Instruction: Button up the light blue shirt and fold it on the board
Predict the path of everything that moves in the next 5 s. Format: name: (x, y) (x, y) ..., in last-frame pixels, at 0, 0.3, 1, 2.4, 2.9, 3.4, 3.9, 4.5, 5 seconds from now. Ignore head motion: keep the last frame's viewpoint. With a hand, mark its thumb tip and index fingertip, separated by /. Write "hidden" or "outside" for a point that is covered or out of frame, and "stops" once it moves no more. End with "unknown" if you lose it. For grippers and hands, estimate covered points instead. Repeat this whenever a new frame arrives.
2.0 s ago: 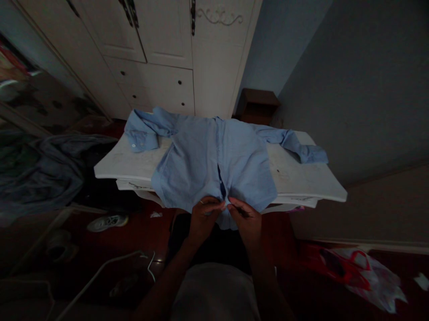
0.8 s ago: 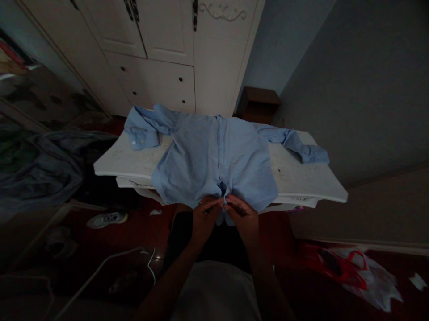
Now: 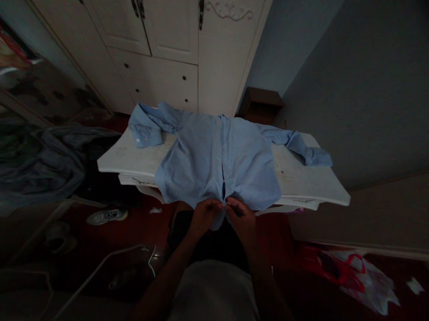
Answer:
right hand: (227, 205)/(226, 199) (229, 205)/(229, 199) (233, 205)/(233, 198) (229, 206)/(228, 196) (228, 206)/(225, 198) (232, 209)/(227, 205) (231, 208)/(226, 205) (231, 206)/(229, 211) (231, 207)/(227, 206)

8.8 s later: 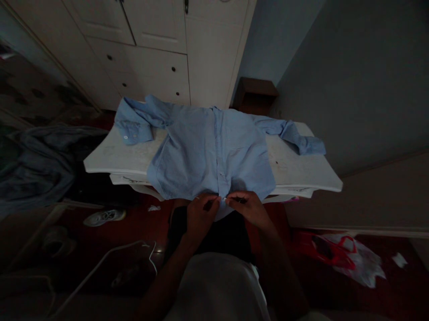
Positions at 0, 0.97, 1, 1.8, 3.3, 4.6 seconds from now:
left hand: (219, 199)/(220, 200) (208, 194)/(209, 197) (206, 193)/(205, 196) (156, 186)/(152, 188) (206, 173)/(206, 169) (216, 173)/(217, 175)
right hand: (226, 200)/(225, 203) (249, 195)/(253, 196) (252, 195)/(257, 195) (280, 195)/(284, 199) (225, 174)/(210, 168) (224, 175)/(215, 174)

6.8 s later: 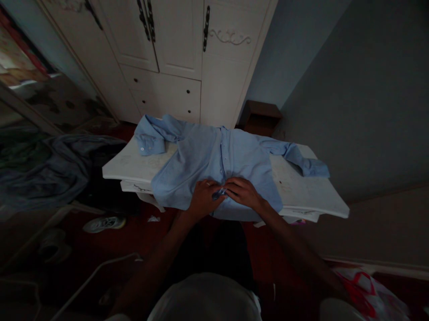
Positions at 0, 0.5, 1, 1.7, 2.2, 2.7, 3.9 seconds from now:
left hand: (226, 197)/(224, 189) (221, 190)/(223, 189) stops

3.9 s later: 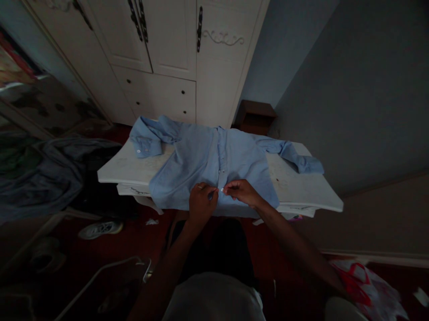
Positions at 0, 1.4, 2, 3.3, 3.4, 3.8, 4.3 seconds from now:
left hand: (217, 190)/(217, 192) (212, 197)/(208, 181) (198, 186)/(193, 173) (206, 167)/(209, 167) (214, 170)/(217, 171) stops
right hand: (222, 191)/(224, 193) (276, 187)/(274, 186) (255, 176)/(252, 169) (238, 164)/(232, 163) (229, 165)/(223, 166) (223, 174)/(216, 172) (222, 170)/(220, 173)

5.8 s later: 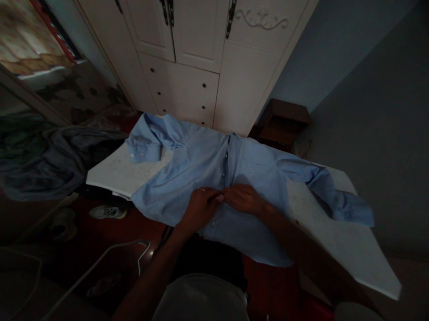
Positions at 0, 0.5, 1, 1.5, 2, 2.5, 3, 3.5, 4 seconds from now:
left hand: (221, 198)/(227, 195) (220, 199)/(224, 193) (219, 198)/(219, 187) (218, 197)/(217, 188) (219, 196)/(217, 190) (219, 197)/(217, 191) (218, 196)/(219, 194) (217, 193)/(215, 193) (216, 194)/(214, 195)
right hand: (225, 197)/(223, 198) (224, 197)/(222, 198) (224, 197)/(222, 196) (223, 197)/(222, 195) (224, 198)/(222, 193) (224, 196)/(222, 192) (224, 196)/(220, 190) (226, 195)/(225, 194) (225, 198)/(222, 198)

